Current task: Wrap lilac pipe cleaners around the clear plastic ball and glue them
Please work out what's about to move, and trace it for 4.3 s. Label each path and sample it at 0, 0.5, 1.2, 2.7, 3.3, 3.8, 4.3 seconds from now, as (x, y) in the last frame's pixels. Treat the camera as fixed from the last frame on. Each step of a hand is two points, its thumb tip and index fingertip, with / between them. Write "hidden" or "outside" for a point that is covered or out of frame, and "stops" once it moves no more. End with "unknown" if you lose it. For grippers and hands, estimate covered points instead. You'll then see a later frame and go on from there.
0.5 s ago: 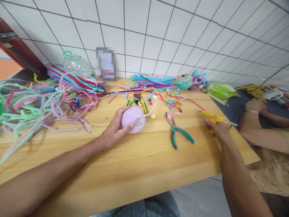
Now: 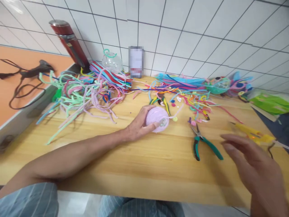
right hand: (222, 145)/(221, 140) (165, 121)/(162, 118) (164, 119)/(168, 121) (164, 122)/(166, 117) (160, 127)/(160, 120) stops

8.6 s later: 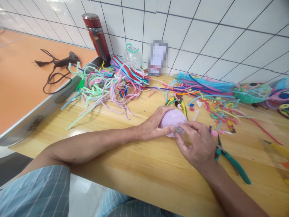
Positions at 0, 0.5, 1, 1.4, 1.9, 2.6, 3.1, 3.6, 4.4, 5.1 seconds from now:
left hand: (176, 131)/(176, 109) (175, 130)/(176, 110) (175, 126)/(175, 110) (175, 126)/(175, 110) (175, 125)/(174, 110) (174, 125)/(171, 110) stops

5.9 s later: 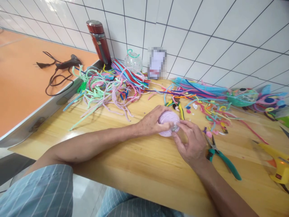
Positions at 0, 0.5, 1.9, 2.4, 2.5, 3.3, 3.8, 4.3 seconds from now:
right hand: (174, 132)/(176, 124) (174, 132)/(176, 125) (184, 131)/(178, 127) (183, 132)/(177, 128) stops

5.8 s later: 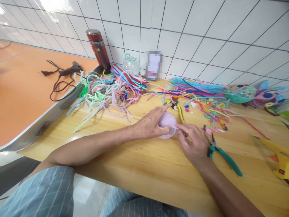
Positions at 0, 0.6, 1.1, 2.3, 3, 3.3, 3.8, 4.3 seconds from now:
left hand: (171, 129)/(174, 109) (174, 130)/(168, 104) (174, 129)/(166, 112) (174, 128)/(165, 110) (164, 114)/(168, 113) (165, 113)/(169, 113) (167, 116)/(170, 113) (165, 115)/(171, 114)
right hand: (180, 130)/(175, 126) (182, 129)/(177, 127) (182, 129)/(178, 126) (168, 134)/(175, 123) (169, 134)/(178, 123) stops

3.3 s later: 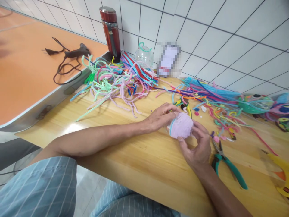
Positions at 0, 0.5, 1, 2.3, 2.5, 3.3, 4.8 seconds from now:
left hand: (178, 114)/(181, 115) (180, 118)/(183, 115) (178, 117)/(184, 116) (177, 120)/(180, 119) (176, 121)/(179, 119) (175, 121)/(179, 119) (184, 122)/(183, 117)

